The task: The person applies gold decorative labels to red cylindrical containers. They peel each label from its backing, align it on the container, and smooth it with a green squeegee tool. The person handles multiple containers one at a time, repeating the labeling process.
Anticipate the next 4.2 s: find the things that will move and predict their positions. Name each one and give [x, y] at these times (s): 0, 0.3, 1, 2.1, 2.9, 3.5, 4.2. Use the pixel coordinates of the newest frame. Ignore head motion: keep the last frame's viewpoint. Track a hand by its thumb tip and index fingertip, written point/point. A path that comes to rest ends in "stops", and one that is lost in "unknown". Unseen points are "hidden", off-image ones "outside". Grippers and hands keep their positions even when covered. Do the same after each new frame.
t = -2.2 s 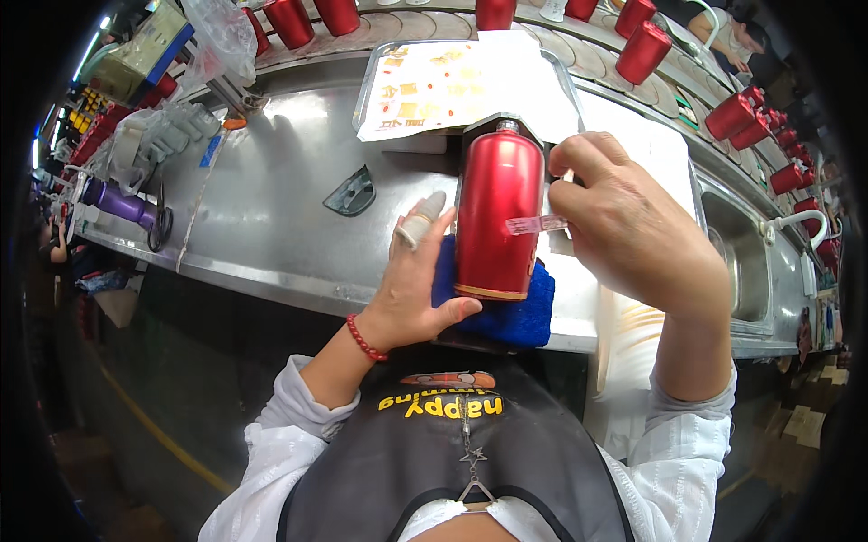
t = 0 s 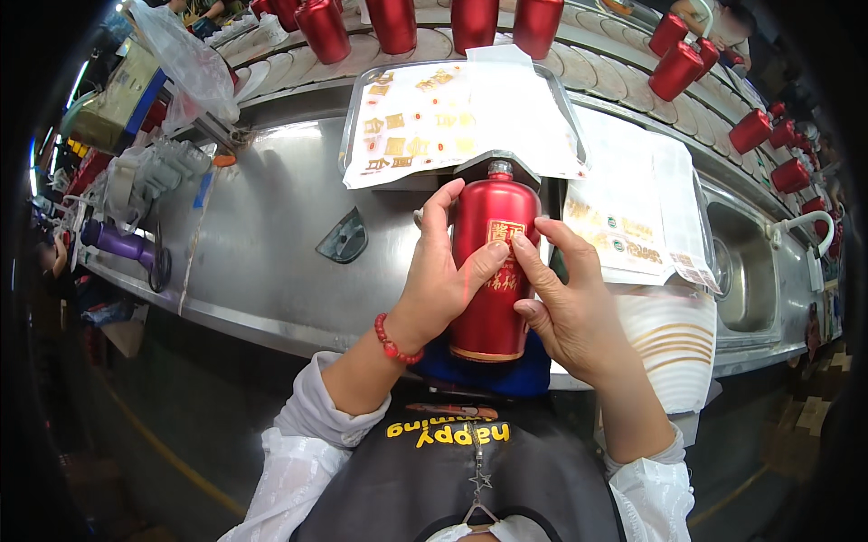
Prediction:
green squeegee: hidden hidden [555, 258] [556, 261] [530, 176] [507, 283] [539, 306]
gold label with square emblem: [505, 253] [503, 255] [502, 254] [503, 249] [505, 241] [504, 231] [505, 245]
left hand: [498, 243]/[461, 187] [497, 235]/[462, 185] [499, 241]/[464, 187] [467, 240]/[463, 187] [492, 259]/[454, 175] [488, 341]/[447, 259] [475, 369]/[452, 261]
right hand: [521, 301]/[516, 239] [519, 301]/[512, 241] [518, 299]/[510, 239] [520, 302]/[520, 238] [521, 193]/[534, 168] [504, 283]/[508, 273] [528, 315]/[532, 298]

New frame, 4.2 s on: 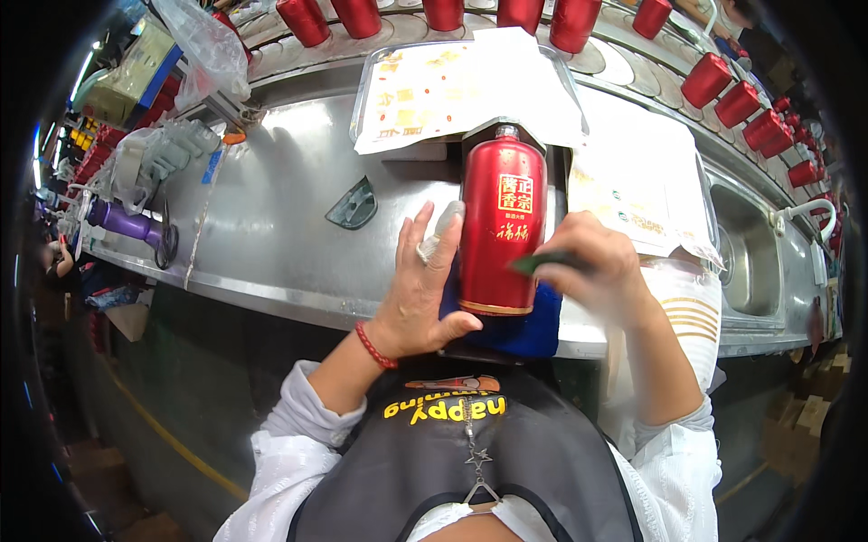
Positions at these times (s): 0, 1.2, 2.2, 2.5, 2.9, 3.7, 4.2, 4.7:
red bottle: [502, 224] [502, 222] [237, 431] [289, 485] [318, 482] [337, 494] [341, 496] hidden
red bottle: hidden hidden hidden hidden hidden [672, 34] [702, 38] [568, 232]
green squeegee: [548, 263] [590, 283] hidden hidden hidden hidden hidden hidden
gold label with square emblem: [514, 206] [504, 196] [238, 440] [288, 478] [314, 474] hidden hidden hidden
left hand: [485, 327]/[462, 218] [422, 260]/[430, 224] [178, 464]/[180, 447] [266, 490]/[268, 500] [301, 495]/[306, 503] [330, 497]/[335, 506] [333, 491]/[335, 494] [313, 330]/[310, 282]
right hand: [537, 272]/[540, 254] [582, 277]/[578, 245] [483, 38]/[485, 25] [516, 173]/[519, 155] [513, 172]/[523, 154] [558, 152]/[566, 140] [676, 7]/[670, 7] [619, 97]/[586, 91]

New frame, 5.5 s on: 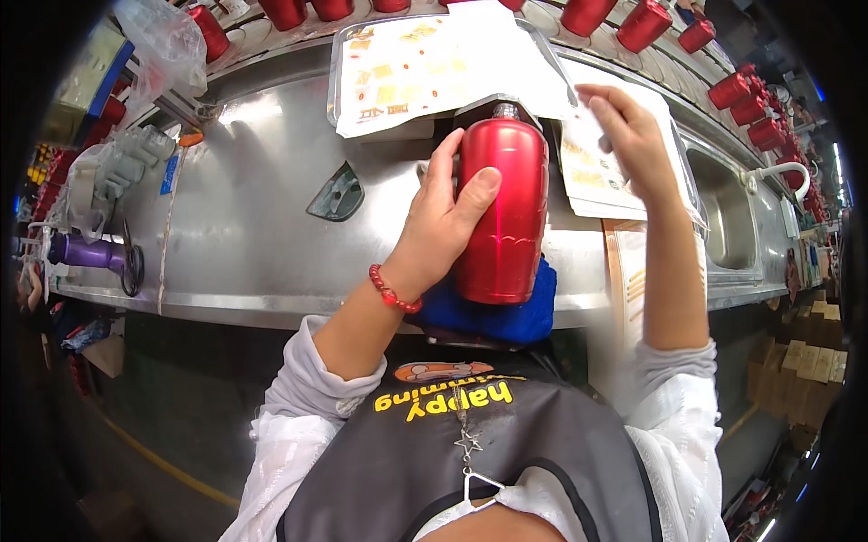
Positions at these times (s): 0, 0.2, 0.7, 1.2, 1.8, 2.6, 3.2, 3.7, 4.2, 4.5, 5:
green squeegee: hidden hidden hidden hidden hidden hidden hidden hidden hidden [649, 63] [691, 309]
gold label with two large characters: hidden hidden hidden hidden hidden hidden [493, 38] [504, 5] outside outside [472, 20]
white backing paper: [494, 54] [494, 54] [490, 66] [494, 66] [482, 65] [512, 77] [522, 66] [548, 48] [566, 45] [603, 60] [713, 206]
left hand: [487, 172]/[469, 141] [469, 176]/[472, 148] [468, 186]/[470, 156] [466, 184]/[468, 158] [463, 187]/[464, 161] [456, 182]/[459, 159] [487, 65]/[475, 32] [524, 8]/outside outside outside outside
right hand: [586, 95]/[569, 88] [555, 37]/[543, 30] [505, 18]/[509, 20] [519, 33]/[513, 25] [506, 29]/[507, 26] [535, 88]/[527, 46] [541, 32]/[549, 26] [554, 12]/[566, 7] [576, 6]/[587, 11] [633, 6]/[634, 14] [782, 185]/[776, 171]

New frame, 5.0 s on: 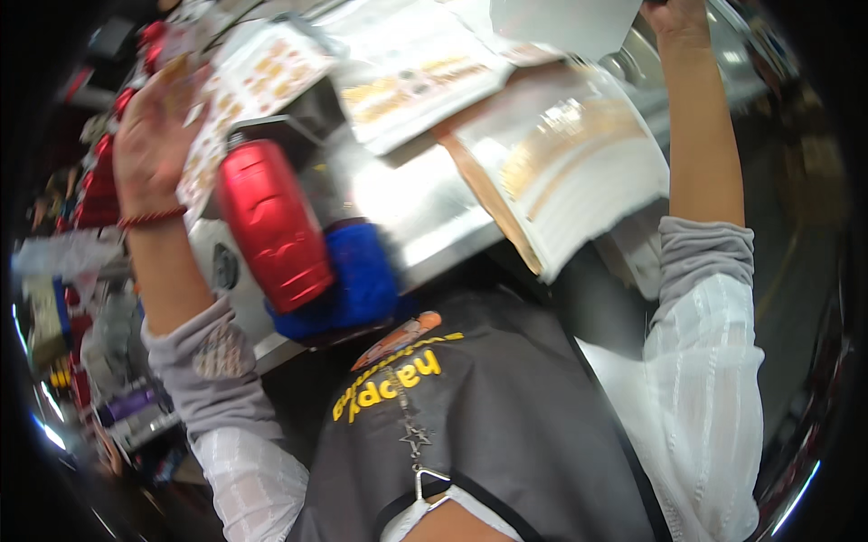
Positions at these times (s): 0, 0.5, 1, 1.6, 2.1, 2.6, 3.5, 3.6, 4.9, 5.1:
red bottle: [274, 222] [274, 222] [274, 222] [290, 214] [302, 202] [291, 210] [279, 214] [277, 214] [288, 208] [263, 217]
green squeegee: [654, 158] [707, 258] [516, 142] [389, 97] [250, 79] [260, 123] [263, 124] [263, 125] [268, 131] [270, 132]
gold label with two large characters: [183, 95] [233, 40] [379, 89] [449, 51] [243, 162] [274, 189] [270, 186] [269, 190] [288, 187] [271, 198]
white backing paper: [563, 20] [705, 216] hidden hidden hidden hidden hidden hidden hidden hidden
blue cloth: [339, 287] [339, 287] [339, 287] [339, 287] [339, 287] [339, 287] [361, 279] [354, 280] [366, 284] [366, 284]
left hand: [148, 92]/[172, 66] [203, 79]/[229, 58] [353, 117]/[377, 74] [341, 307]/[249, 245] [342, 289]/[263, 243] [340, 283]/[253, 237] [304, 297]/[280, 290] [306, 297]/[269, 285] [281, 215]/[246, 181] [287, 213]/[221, 173]
right hand: outside [725, 248]/[722, 246] [468, 81]/[441, 57] [426, 30]/[433, 24] [227, 141]/[245, 111] [242, 165]/[254, 140] [242, 168]/[247, 143] [242, 166]/[250, 143] [247, 158]/[260, 143] [247, 166]/[257, 150]

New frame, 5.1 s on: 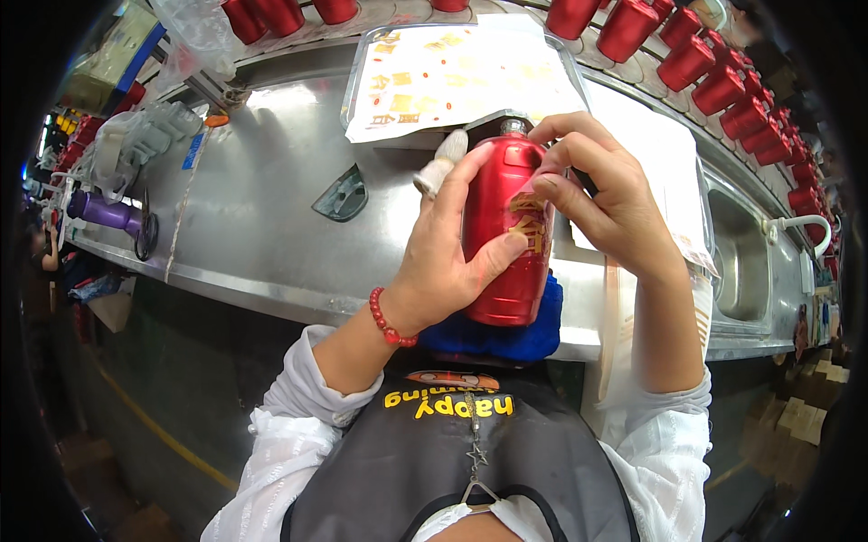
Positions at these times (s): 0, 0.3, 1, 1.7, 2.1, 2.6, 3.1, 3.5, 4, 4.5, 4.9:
green squeegee: [583, 182] [639, 190] [666, 175] [684, 165] [568, 171] [566, 169] [563, 165] [563, 165] [562, 160] [569, 224] [566, 226]
gold label with two large characters: [528, 221] [554, 204] [678, 160] [631, 158] [515, 211] stops
left hand: [525, 243]/[490, 145] [538, 200]/[532, 184] [498, 330]/[460, 203] [488, 304]/[471, 209] [492, 288]/[462, 186] [507, 227]/[471, 159] [502, 218]/[473, 157] [505, 223]/[473, 159] [510, 227]/[471, 156] [506, 221]/[468, 156] [502, 181]/[477, 142]
right hand: [536, 178]/[551, 174] [582, 179]/[592, 170] [672, 144]/[676, 145] [653, 153]/[667, 155] [530, 171]/[542, 165] [524, 173]/[543, 163] [519, 171]/[543, 163] [521, 170]/[540, 163] [531, 159]/[538, 152] [528, 230]/[555, 161] [522, 237]/[555, 160]

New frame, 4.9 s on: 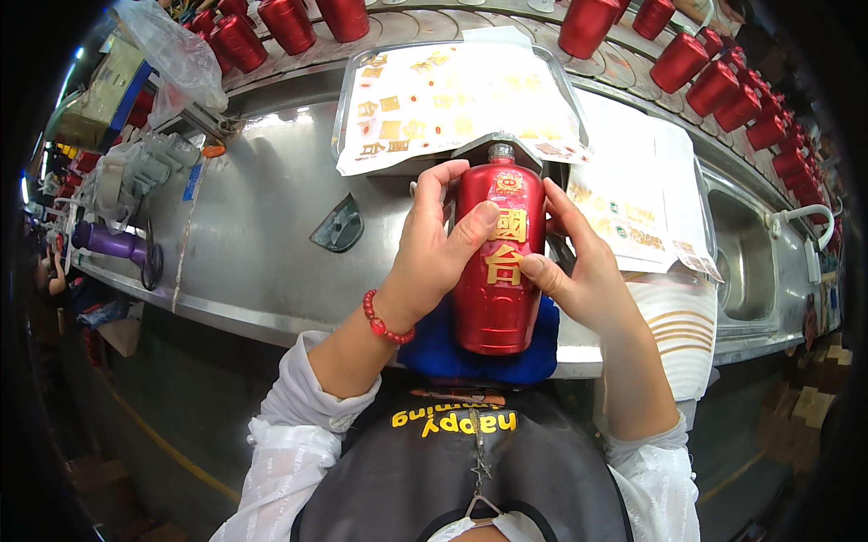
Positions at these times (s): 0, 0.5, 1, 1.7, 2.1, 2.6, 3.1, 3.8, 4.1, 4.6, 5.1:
green squeegee: [560, 249] [560, 253] [559, 254] [559, 254] [558, 254] [539, 199] [548, 237] [538, 186] [583, 249] [579, 268] [512, 294]
left hand: [492, 210]/[466, 168] [497, 183]/[480, 165] [495, 179]/[481, 168] [502, 233]/[513, 181] [489, 210]/[508, 171] [495, 275]/[518, 236] [487, 285]/[489, 205] [485, 329]/[486, 250] [487, 296]/[490, 218] [496, 216]/[516, 164] [498, 349]/[454, 239]
right hand: [515, 266]/[546, 181] [514, 267]/[548, 184] [513, 269]/[547, 188] [514, 270]/[547, 188] [514, 271]/[548, 186] [532, 178]/[541, 153] [535, 211]/[542, 205] [522, 170]/[534, 161] [595, 211]/[584, 213] [587, 232]/[580, 233] [521, 276]/[521, 262]

